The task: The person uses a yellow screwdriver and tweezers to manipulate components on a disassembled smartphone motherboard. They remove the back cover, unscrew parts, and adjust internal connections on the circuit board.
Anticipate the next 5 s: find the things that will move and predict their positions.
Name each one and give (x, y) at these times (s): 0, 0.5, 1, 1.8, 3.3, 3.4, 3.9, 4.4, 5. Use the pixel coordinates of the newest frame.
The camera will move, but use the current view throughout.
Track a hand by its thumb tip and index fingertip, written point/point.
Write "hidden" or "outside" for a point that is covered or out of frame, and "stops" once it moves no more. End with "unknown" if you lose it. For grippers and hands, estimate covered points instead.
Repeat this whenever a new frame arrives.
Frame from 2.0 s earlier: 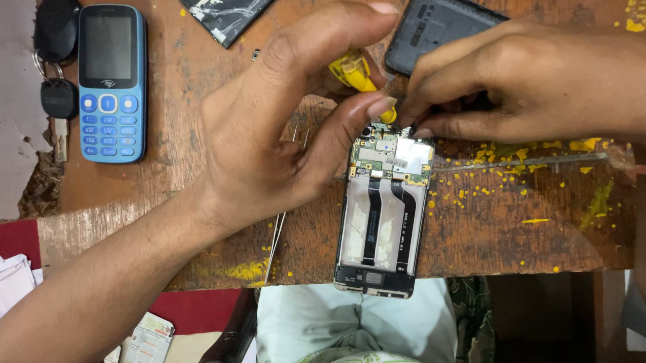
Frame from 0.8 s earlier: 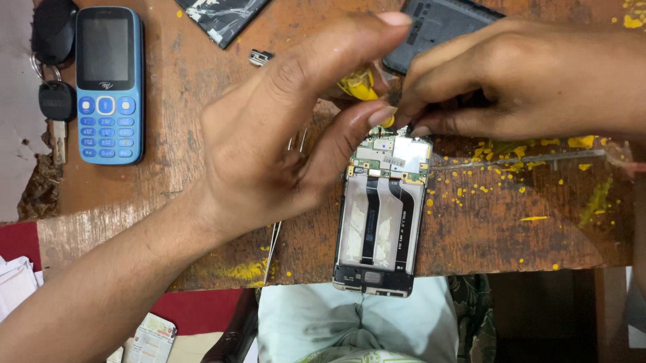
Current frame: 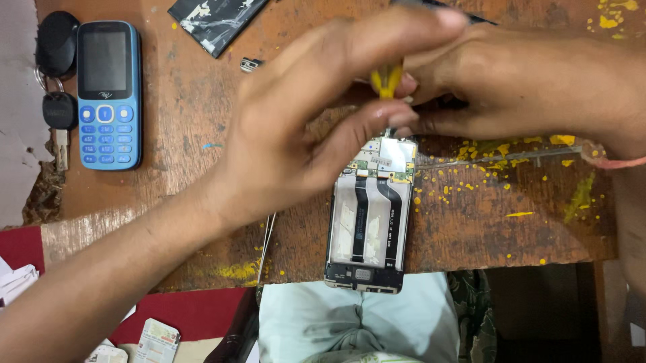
yellow screwdriver: (387, 87) (392, 88) (417, 102) (382, 108) (382, 79) (380, 96) (380, 84) (380, 100) (379, 120)
left hand: (382, 123)/(410, 53) (385, 125)/(411, 76) (387, 127)/(437, 65) (411, 129)/(426, 64) (388, 108)/(414, 53) (400, 122)/(425, 53) (387, 97)/(424, 47) (379, 105)/(436, 50) (405, 167)/(426, 84)
right hand: (423, 133)/(403, 111) (419, 131)/(410, 118) (419, 130)/(399, 108) (405, 133)/(402, 114) (413, 126)/(403, 105) (415, 134)/(403, 107) (413, 130)/(394, 104) (407, 130)/(393, 116) (411, 125)/(386, 106)

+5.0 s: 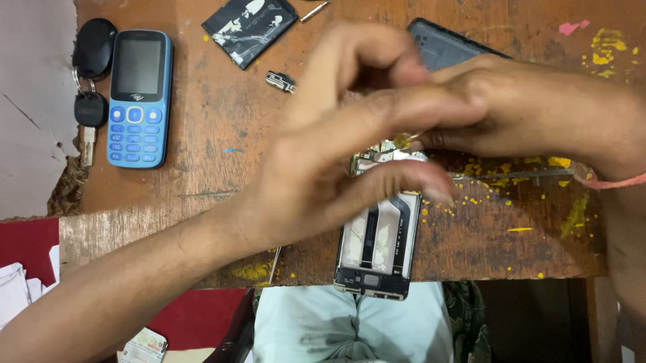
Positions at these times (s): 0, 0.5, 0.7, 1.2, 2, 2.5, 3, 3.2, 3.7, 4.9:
yellow screwdriver: (406, 140) (410, 115) (407, 111) (405, 111) (276, 26) (278, 23) (285, 32) (285, 34) (294, 42) (304, 53)
left hand: (426, 183)/(451, 112) (422, 152)/(445, 85) (414, 129)/(450, 76) (404, 115)/(441, 81) (274, 35)/outside (275, 27)/outside (284, 35)/(260, 3) (286, 38)/(258, 2) (298, 50)/(266, 19) (316, 75)/(287, 28)
right hand: (424, 148)/(401, 129) (434, 154)/(425, 134) (424, 154)/(414, 131) (419, 153)/(403, 134) (462, 39)/(461, 17) (472, 82)/(463, 58) (464, 74)/(467, 62) (457, 71)/(459, 61) (415, 125)/(414, 102) (384, 164)/(372, 139)

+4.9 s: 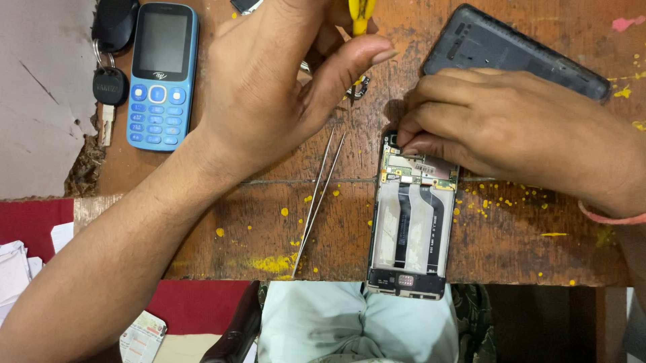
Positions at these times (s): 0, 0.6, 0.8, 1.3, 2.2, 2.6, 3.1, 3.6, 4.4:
yellow screwdriver: (359, 28) (391, 65) (393, 65) (396, 71) (389, 69) (396, 72) stops
left hand: (367, 55)/outside (400, 86)/(372, 3) (398, 89)/(373, 7) (400, 95)/(383, 12) (397, 83)/(365, 16) (394, 96)/(377, 20) (401, 89)/(376, 13) (400, 94)/(373, 15) (401, 91)/(371, 20)
right hand: (421, 160)/(409, 131) (451, 136)/(416, 119) (458, 142)/(418, 124) (454, 149)/(416, 127) (455, 150)/(416, 135) (457, 142)/(420, 136) (458, 145)/(419, 138) (452, 150)/(415, 139) (454, 150)/(415, 142)

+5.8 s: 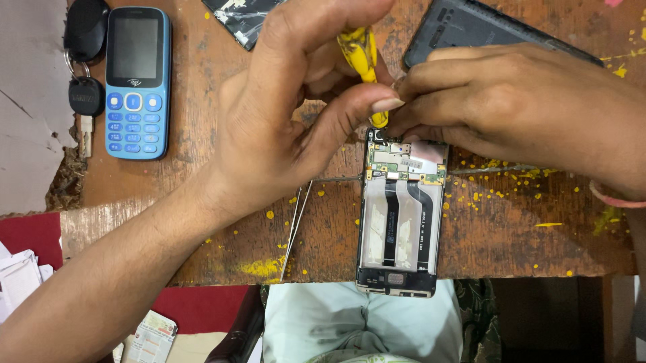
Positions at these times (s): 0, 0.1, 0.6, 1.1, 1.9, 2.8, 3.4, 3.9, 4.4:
yellow screwdriver: (367, 73) (367, 74) (368, 72) (368, 69) (368, 67) (367, 72) (379, 85) (383, 84) (386, 81)
left hand: (369, 103)/(346, 19) (373, 100)/(347, 18) (373, 99)/(351, 13) (375, 92)/(348, 8) (373, 92)/(347, 7) (375, 96)/(347, 17) (365, 129)/(372, 47) (383, 137)/(396, 54) (387, 127)/(416, 51)
right hand: (437, 139)/(403, 123) (435, 135)/(404, 123) (434, 134)/(405, 123) (438, 139)/(403, 125) (437, 133)/(403, 126) (440, 136)/(408, 118) (438, 141)/(405, 121) (437, 140)/(401, 115) (422, 132)/(401, 106)

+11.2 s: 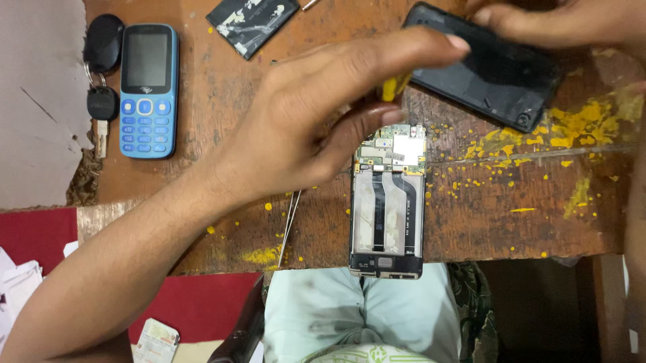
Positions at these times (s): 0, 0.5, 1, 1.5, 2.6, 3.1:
yellow screwdriver: (391, 89) (364, 60) (364, 62) stops
left hand: (380, 114)/(425, 62) (359, 78)/(360, 17) (353, 82)/(364, 21) (351, 82)/(363, 22) (347, 89)/(357, 26) (345, 90)/(358, 28)
right hand: (473, 35)/(459, 23) (455, 62)/(451, 48) (444, 62)/(450, 48) (469, 40)/(458, 28) (437, 69)/(442, 54) (443, 65)/(450, 54)

